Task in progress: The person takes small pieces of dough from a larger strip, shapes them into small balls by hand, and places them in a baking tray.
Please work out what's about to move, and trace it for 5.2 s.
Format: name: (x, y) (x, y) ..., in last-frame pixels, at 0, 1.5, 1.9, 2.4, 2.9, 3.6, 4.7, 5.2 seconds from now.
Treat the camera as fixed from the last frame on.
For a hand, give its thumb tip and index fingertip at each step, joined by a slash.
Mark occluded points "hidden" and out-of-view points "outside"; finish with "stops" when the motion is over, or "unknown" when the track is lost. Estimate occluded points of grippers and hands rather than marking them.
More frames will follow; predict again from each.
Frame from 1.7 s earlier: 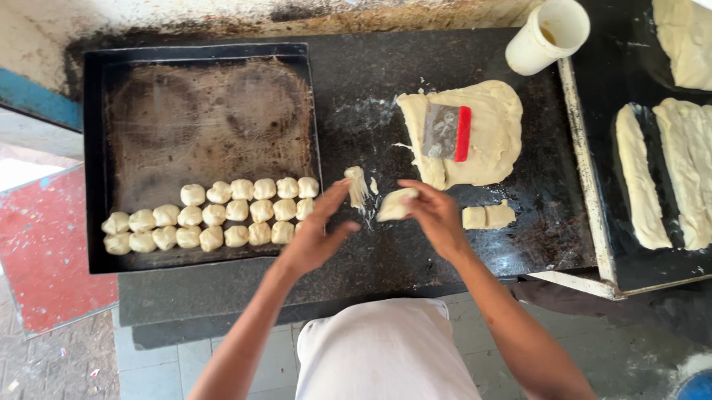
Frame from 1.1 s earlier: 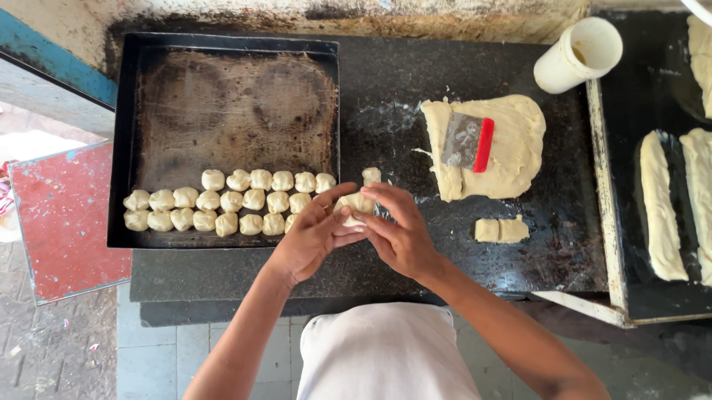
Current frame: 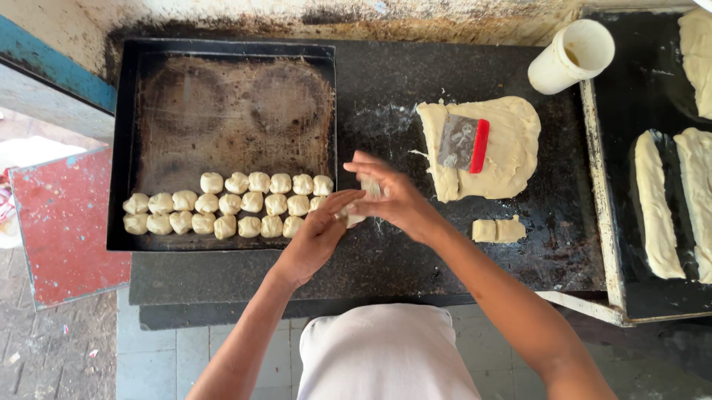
small dough piece: (358, 209) (322, 191) (339, 207) (264, 195) (197, 184) stops
small dough piece: (484, 231) (484, 231) (484, 231) (484, 231) (494, 227) (356, 207) (335, 201) (342, 195)
left hand: (349, 222)/(366, 193) (314, 184)/(320, 166) (333, 208)/(349, 191) (221, 187)/(245, 156) (267, 193)/(259, 162) (347, 214)/(357, 200) (332, 216)/(341, 194) (334, 205)/(339, 184)
right hand: (352, 217)/(348, 178) (367, 241)/(374, 211) (342, 237)/(337, 221) (383, 214)/(373, 202) (490, 239)/(494, 224) (359, 212)/(356, 194) (347, 206)/(345, 189) (352, 226)/(341, 207)

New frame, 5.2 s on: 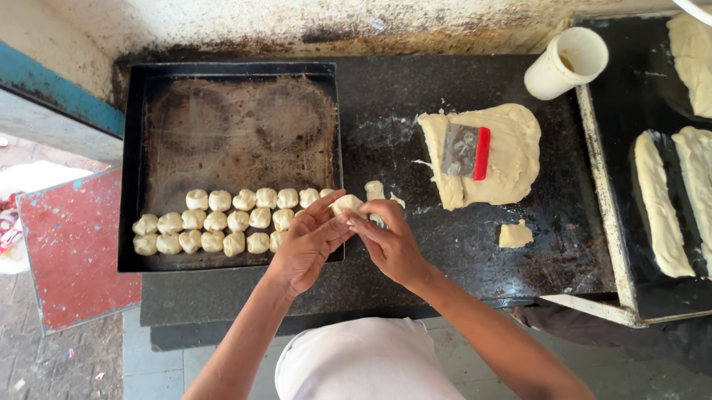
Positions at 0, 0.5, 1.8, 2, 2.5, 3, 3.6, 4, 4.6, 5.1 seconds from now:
small dough piece: (347, 206) (328, 233) (187, 202) stops
small dough piece: (515, 234) (515, 234) (379, 232) (365, 228) (370, 216) (337, 194) (347, 209) (279, 207) (164, 205) (164, 205)
sticky dough scrap: (375, 191) (375, 191) (375, 191) (375, 191) (375, 191) (375, 191) (375, 191) (375, 191) (375, 191) (376, 209)
left hand: (338, 216)/(341, 194) (325, 241)/(340, 224) (362, 244)/(365, 223) (356, 224)/(350, 209) (365, 236)/(367, 214) (338, 201)/(334, 190) (348, 219)/(355, 194) (312, 212)/(326, 204) (215, 211)/(212, 190) (325, 218)/(323, 216)
right hand: (356, 235)/(345, 217) (354, 213)/(329, 203) (378, 235)/(376, 213) (362, 237)/(358, 224) (375, 224)/(370, 201) (383, 241)/(398, 199) (362, 233)/(351, 221) (381, 187)/(356, 182) (396, 205)/(394, 188) (374, 207)/(361, 185)

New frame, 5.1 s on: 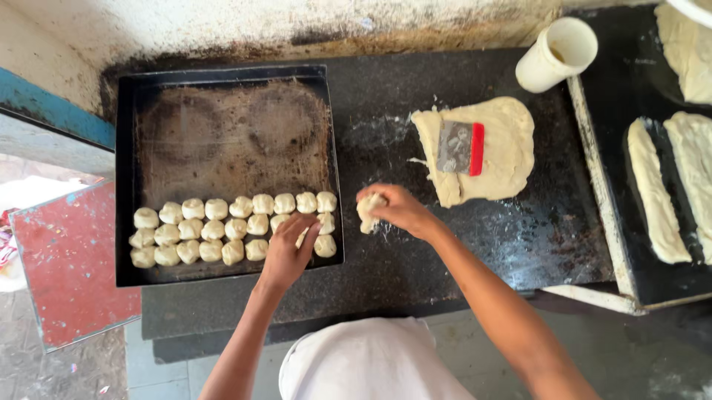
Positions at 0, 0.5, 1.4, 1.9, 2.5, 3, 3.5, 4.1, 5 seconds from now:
dough scraper with red handle: (461, 148) (469, 146) (507, 149) (507, 149) (507, 149) (509, 135) (417, 209) (434, 213) (536, 198)
sticky dough scrap: (368, 210) (363, 179) stops
long dough strip: hidden hidden (399, 218) (486, 235) (467, 230) (452, 226) (464, 226) (474, 233) (474, 233)
left hand: (318, 221)/(316, 219) (311, 237)/(310, 222) (384, 248)/(379, 220) (421, 246)/(419, 229) (379, 241)/(387, 224) (382, 247)/(388, 234) (379, 250)/(377, 237) (380, 248)/(375, 237) (360, 239)/(358, 216)
right hand: (368, 207)/(354, 187) (448, 152)/(460, 112) (415, 242)/(419, 222) (513, 233)/(504, 216) (423, 263)/(399, 237) (491, 153)/(519, 124) (418, 213)/(428, 204) (436, 202)/(454, 185) (522, 198)/(540, 193)

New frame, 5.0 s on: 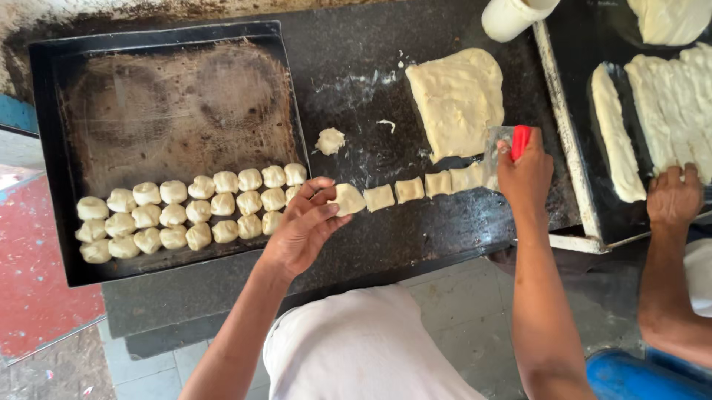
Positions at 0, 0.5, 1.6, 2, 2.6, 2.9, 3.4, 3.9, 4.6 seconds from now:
dough scraper with red handle: (506, 152) (528, 136) (472, 116) stops
small dough piece: (347, 200) (354, 203) (338, 205) (323, 186) (314, 194) (303, 185) (309, 188) (311, 195) (292, 163)
left hand: (334, 210)/(329, 185) (344, 212)/(350, 175) (330, 206)/(346, 189) (329, 201)/(322, 200) (309, 194)/(311, 178) (301, 187)/(294, 172) (308, 198)/(299, 169) (305, 200)/(313, 178) (264, 153)/(260, 143)
right hand: (493, 154)/(510, 147) (533, 121)/(565, 112) (344, 212)/(337, 203) (336, 202)/(335, 194) (330, 184)/(322, 171) (351, 153)/(343, 145) (324, 186)/(319, 166) (317, 211)/(303, 196) (303, 169)/(286, 161)

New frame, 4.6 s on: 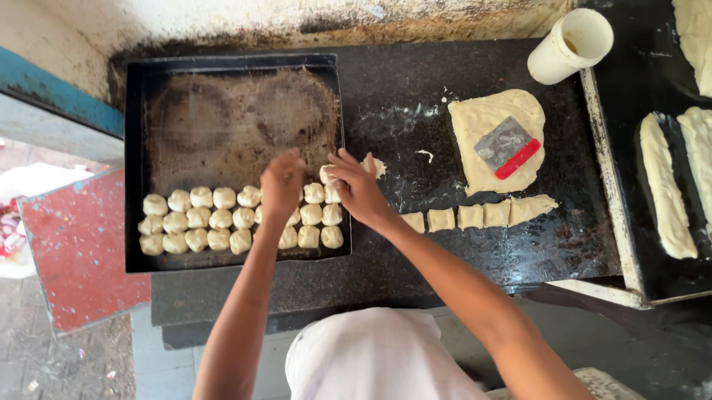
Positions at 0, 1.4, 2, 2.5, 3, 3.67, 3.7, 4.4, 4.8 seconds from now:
small dough piece: (413, 222) (370, 204) (373, 182) (378, 194) (367, 197) (308, 166) (312, 169) stops
small dough piece: (441, 220) (441, 220) (441, 220) (441, 220) (441, 220) (441, 220) (441, 220) (408, 221) (343, 197)
left hand: (303, 163)/(301, 153) (344, 200)/(358, 196) (363, 189)/(357, 187) (367, 204)/(358, 201) (356, 207)/(363, 186) (285, 158)/(267, 140) (287, 158)/(275, 143) (387, 239)/(375, 193) (340, 208)/(342, 196)
right hand: (338, 180)/(324, 172) (374, 227)/(360, 211) (378, 205)/(378, 200) (379, 204)/(375, 184) (373, 216)/(365, 206) (307, 166)/(291, 142) (309, 163)/(292, 140) (405, 233)/(405, 221) (387, 171)/(386, 165)

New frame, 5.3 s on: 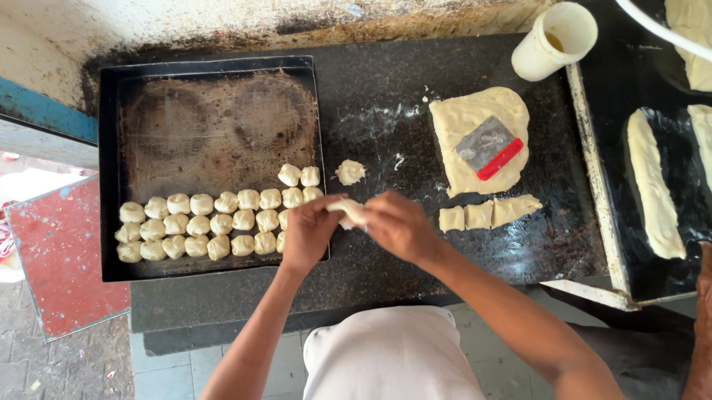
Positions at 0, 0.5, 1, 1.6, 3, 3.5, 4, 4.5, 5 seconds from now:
small dough piece: (349, 212) (359, 207) (337, 189) (347, 215) (271, 176) stops
small dough piece: (452, 219) (452, 219) (452, 219) (452, 219) (349, 213) (366, 211) (363, 217) (341, 180) (359, 202)
left hand: (344, 212)/(347, 193) (364, 231)/(357, 204) (340, 201)/(333, 187) (338, 208)/(349, 187) (344, 216)/(339, 198) (357, 232)/(309, 167) (350, 216)/(362, 199) (337, 185)/(337, 176) (349, 204)/(343, 184)
right hand: (352, 221)/(347, 206) (360, 201)/(357, 190) (373, 210)/(378, 176) (347, 212)/(343, 196) (379, 201)/(374, 193) (360, 214)/(355, 201) (364, 224)/(359, 208) (376, 256)/(376, 236) (365, 226)/(361, 213)

